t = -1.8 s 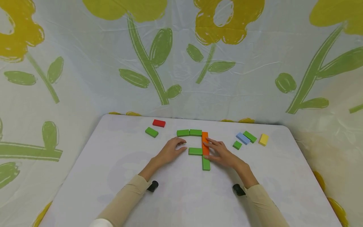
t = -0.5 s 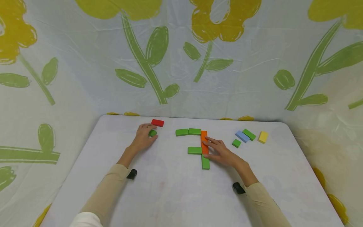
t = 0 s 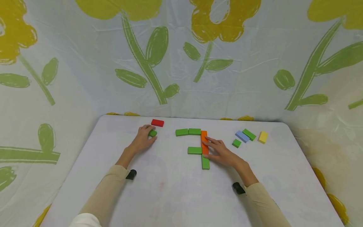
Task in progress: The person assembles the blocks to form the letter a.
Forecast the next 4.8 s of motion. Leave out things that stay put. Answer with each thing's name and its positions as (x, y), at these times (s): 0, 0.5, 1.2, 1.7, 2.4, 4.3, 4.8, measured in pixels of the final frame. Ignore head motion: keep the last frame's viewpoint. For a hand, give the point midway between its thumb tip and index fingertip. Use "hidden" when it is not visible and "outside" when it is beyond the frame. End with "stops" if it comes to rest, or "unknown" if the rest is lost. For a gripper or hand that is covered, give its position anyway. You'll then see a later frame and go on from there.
green rectangular block: (152, 133) (153, 134) (154, 137) (160, 140) (171, 146) (181, 151) (181, 151)
left hand: (155, 133) (154, 134) (156, 138) (162, 141) (174, 148) (184, 152) (184, 151)

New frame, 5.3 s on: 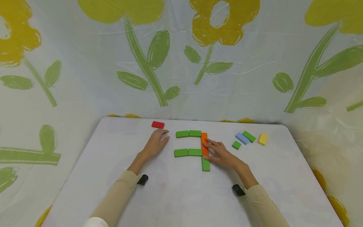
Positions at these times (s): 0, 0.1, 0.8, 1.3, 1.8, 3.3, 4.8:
red rectangular block: (158, 125) (158, 125) (159, 125) (159, 129) (160, 134) (167, 155) (171, 159)
left hand: (169, 135) (167, 132) (160, 128) (161, 130) (161, 135) (170, 156) (174, 157)

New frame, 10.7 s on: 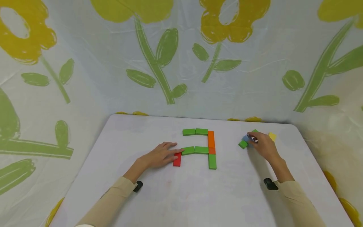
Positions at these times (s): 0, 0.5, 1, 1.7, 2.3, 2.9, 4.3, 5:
light blue block: (248, 140) (243, 142) (232, 148) (210, 158) (196, 167) (188, 174) (182, 173) (181, 174)
right hand: (250, 138) (245, 140) (233, 146) (212, 156) (197, 164) (187, 172) (183, 173) (183, 173)

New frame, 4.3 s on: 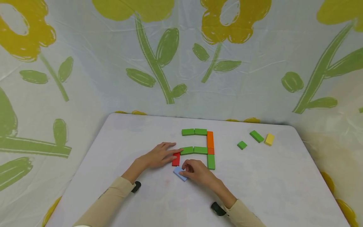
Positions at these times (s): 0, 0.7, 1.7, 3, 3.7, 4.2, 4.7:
green rectangular block: (257, 136) (257, 136) (257, 136) (255, 135) (252, 137) (250, 139) (243, 145)
right hand: (181, 174) (182, 173) (229, 136) (257, 134) (253, 136) (251, 137) (244, 143)

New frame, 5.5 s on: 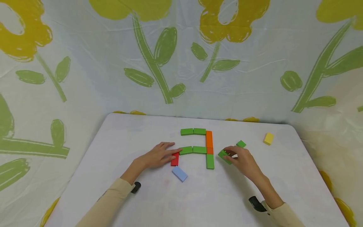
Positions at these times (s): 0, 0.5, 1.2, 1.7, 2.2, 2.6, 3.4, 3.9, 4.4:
green rectangular block: (225, 156) (213, 165) (198, 178) stops
right hand: (225, 156) (212, 164) (197, 177) (194, 179) (193, 180) (192, 181) (194, 178) (208, 166) (207, 166)

